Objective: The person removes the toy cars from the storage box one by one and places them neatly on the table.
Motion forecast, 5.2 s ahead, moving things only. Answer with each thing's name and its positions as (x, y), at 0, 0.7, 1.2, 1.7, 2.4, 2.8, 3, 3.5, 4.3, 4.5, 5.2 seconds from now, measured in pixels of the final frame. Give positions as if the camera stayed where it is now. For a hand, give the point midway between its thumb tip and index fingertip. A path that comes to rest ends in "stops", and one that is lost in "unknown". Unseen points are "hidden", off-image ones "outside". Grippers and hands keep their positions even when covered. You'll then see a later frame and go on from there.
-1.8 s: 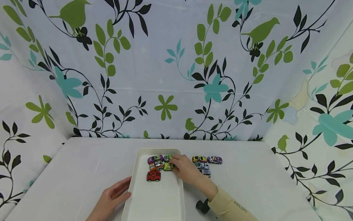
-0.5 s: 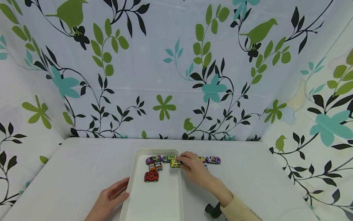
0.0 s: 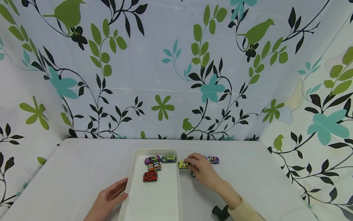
yellow toy car: (185, 165) (204, 165) (209, 166) (213, 167) stops
right hand: (184, 164) (202, 165) (208, 165) (213, 166) (212, 166) (211, 166) (211, 166) (207, 164) (173, 160) (169, 159) (166, 157)

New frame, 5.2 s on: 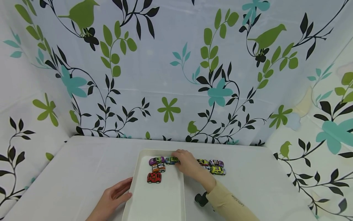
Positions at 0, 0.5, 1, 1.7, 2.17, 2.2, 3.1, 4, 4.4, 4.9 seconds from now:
green and blue toy car: (173, 161) (172, 161) (172, 159) (181, 160) (190, 164) (191, 164) (210, 171) (219, 176) stops
right hand: (171, 159) (170, 159) (171, 158) (180, 160) (189, 164) (190, 164) (208, 172) (218, 176) stops

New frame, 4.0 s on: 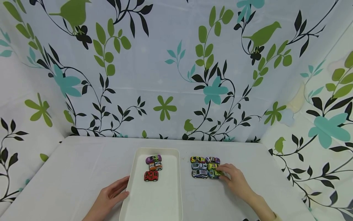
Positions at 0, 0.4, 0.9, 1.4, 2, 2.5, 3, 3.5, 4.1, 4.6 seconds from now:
red toy car: (151, 176) (151, 176) (151, 176) (151, 176) (151, 176) (151, 176) (149, 176) (150, 176) (159, 175) (174, 172)
right hand: (215, 173) (214, 175) (214, 174) (199, 176) (171, 174) (148, 170) (144, 175) (147, 176) (156, 174) (171, 170)

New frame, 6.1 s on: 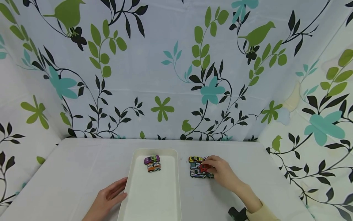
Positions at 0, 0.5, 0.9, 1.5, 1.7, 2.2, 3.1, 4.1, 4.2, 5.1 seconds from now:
red toy car: (206, 168) (217, 161) (223, 160) (224, 160) (224, 160) (223, 160) hidden (224, 161) stops
right hand: (202, 166) (213, 160) (219, 158) (221, 159) (220, 159) (221, 158) (209, 157) (171, 160) (167, 159) (151, 164)

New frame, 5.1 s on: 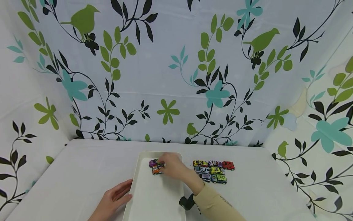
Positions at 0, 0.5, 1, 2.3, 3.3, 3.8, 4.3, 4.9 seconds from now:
orange and white toy car: (158, 170) (159, 171) (161, 175) (181, 172) (201, 174) (213, 174) (228, 171) (232, 172)
right hand: (156, 166) (156, 171) (158, 174) (178, 171) (198, 172) (210, 172) (224, 170) (229, 170)

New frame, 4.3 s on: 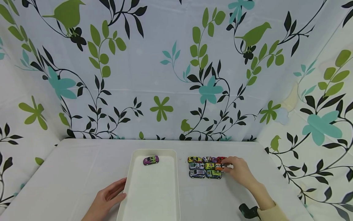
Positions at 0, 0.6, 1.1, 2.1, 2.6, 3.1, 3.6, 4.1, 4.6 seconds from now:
right hand: (219, 166) (224, 166) (223, 166) (209, 162) (184, 159) (165, 159) (150, 159) (149, 160) (151, 163)

